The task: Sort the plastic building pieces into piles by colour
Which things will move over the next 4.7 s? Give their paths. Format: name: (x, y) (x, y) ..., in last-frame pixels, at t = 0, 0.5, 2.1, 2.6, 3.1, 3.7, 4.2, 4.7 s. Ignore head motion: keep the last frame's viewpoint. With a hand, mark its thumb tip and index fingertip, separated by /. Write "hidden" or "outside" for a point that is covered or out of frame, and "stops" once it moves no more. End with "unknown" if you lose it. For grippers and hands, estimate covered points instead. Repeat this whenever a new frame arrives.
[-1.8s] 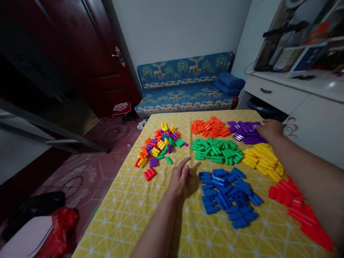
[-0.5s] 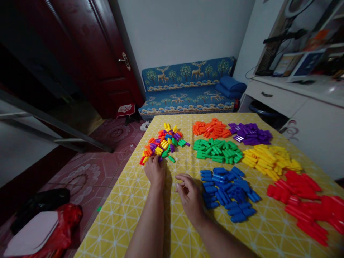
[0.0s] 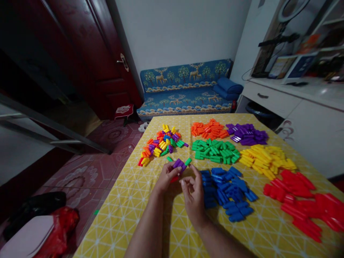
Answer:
red triple building piece: (175, 178) (169, 177) (168, 166) (173, 163) (177, 163) (185, 167) (192, 170) (202, 137)
purple triple building piece: (179, 166) (172, 164) hidden hidden hidden hidden hidden hidden
green single building piece: (188, 162) (185, 171) hidden hidden hidden hidden hidden hidden
left hand: (182, 168)/(181, 171) (171, 164)/(172, 165) (154, 163)/(161, 157) (168, 163)/(167, 153) (176, 167)/(174, 155) (188, 168)/(192, 171) (192, 173)/(196, 180) (179, 158)/(192, 165)
right hand: (184, 181)/(190, 167) (190, 172)/(189, 170) (234, 138)/(235, 134) unknown

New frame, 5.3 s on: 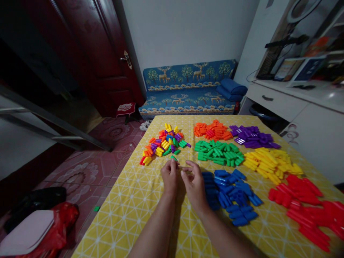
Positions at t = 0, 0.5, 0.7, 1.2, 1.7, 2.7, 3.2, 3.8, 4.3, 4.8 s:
red triple building piece: (210, 133) hidden hidden hidden hidden (299, 185) hidden hidden hidden hidden
green single building piece: (174, 159) (174, 159) (174, 159) (174, 159) (174, 159) (174, 159) (174, 159) (172, 161) (170, 162) (190, 152)
left hand: (175, 159)/(179, 166) (183, 165)/(185, 161) stops
right hand: (183, 171)/(186, 163) (198, 143)/(197, 139) (200, 140)/(205, 134) (199, 140)/(205, 136) (202, 135)/(208, 133) (305, 183)/(306, 181) (280, 198)/(281, 181) (239, 187)/(234, 180) (181, 178)/(179, 175) (183, 183)/(178, 182)

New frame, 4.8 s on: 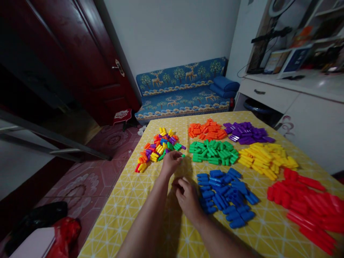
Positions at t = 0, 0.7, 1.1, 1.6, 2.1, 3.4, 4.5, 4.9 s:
yellow building piece: (160, 149) (160, 149) (160, 149) (171, 162) (183, 176) (300, 150) hidden hidden
purple building piece: (168, 151) (168, 151) (168, 151) (168, 158) (174, 172) (168, 163) (175, 164) (185, 184)
left hand: (183, 159)/(183, 156) (167, 155)/(170, 150) (164, 160)/(167, 156) (170, 158)/(173, 157) (171, 165)/(175, 168) (169, 165)/(169, 160) (175, 165)/(172, 162) (184, 187)/(184, 179)
right hand: (179, 188)/(173, 188) (176, 187)/(171, 188) (178, 185)/(175, 177) (178, 186)/(175, 179) (180, 178)/(183, 170) (298, 146)/(302, 148) (178, 192)/(177, 192) (186, 189)/(186, 180)

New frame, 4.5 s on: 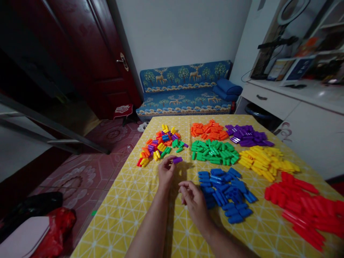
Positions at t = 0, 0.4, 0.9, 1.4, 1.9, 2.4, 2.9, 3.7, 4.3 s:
purple building piece: (177, 160) (189, 179) (214, 153) (235, 137) hidden hidden hidden hidden hidden
blue building piece: (166, 138) (166, 138) (166, 138) (166, 138) (166, 138) (166, 138) (172, 148) (185, 170) (183, 173)
left hand: (178, 161)/(175, 158) (188, 182)/(188, 174) (189, 172)/(189, 168) (189, 169)/(189, 164) (170, 161)/(171, 159) (169, 147)/(171, 140) (169, 142)/(167, 138) (184, 167)/(181, 167) (183, 165)/(181, 169)
right hand: (181, 186)/(179, 187) (189, 184)/(190, 175) (211, 156)/(210, 152) (233, 139)/(230, 135) (177, 176)/(177, 171) (179, 178)/(175, 175) (177, 177)/(173, 178) (182, 172)/(183, 169) (186, 174)/(184, 166)

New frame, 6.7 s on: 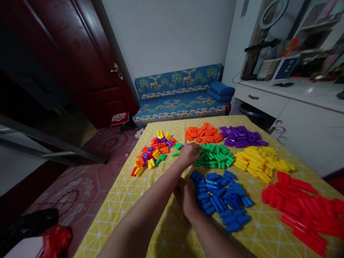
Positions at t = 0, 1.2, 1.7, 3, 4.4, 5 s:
small bunch of green building pieces: (178, 148) (172, 176) (170, 187) (184, 167) (187, 152) hidden
left hand: (200, 151)/(203, 149) (175, 164)/(179, 172) (177, 178)/(173, 187) (186, 171)/(188, 168) (166, 162)/(167, 160) (166, 146)/(167, 142)
right hand: (174, 186)/(168, 182) (182, 176)/(185, 167) (179, 179)/(179, 179) unknown

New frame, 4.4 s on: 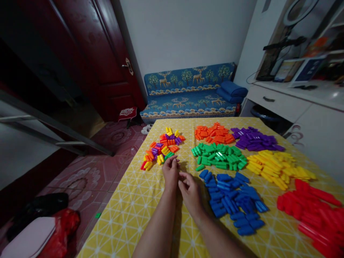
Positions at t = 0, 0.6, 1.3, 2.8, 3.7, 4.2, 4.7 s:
yellow double building piece: hidden hidden hidden (175, 162) (178, 159) (184, 173) (205, 168)
purple building piece: hidden hidden hidden (175, 174) (180, 172) stops
heap of mixed-colour building pieces: (163, 148) (163, 148) hidden (163, 157) (161, 161) stops
left hand: (177, 159)/(177, 157) (176, 143)/(178, 140) unknown
right hand: (180, 181)/(178, 174) (182, 178)/(180, 174) (180, 178)/(178, 177) (179, 178)/(178, 176) (185, 175)/(184, 170) (184, 180)/(185, 170) (203, 170)/(209, 159)

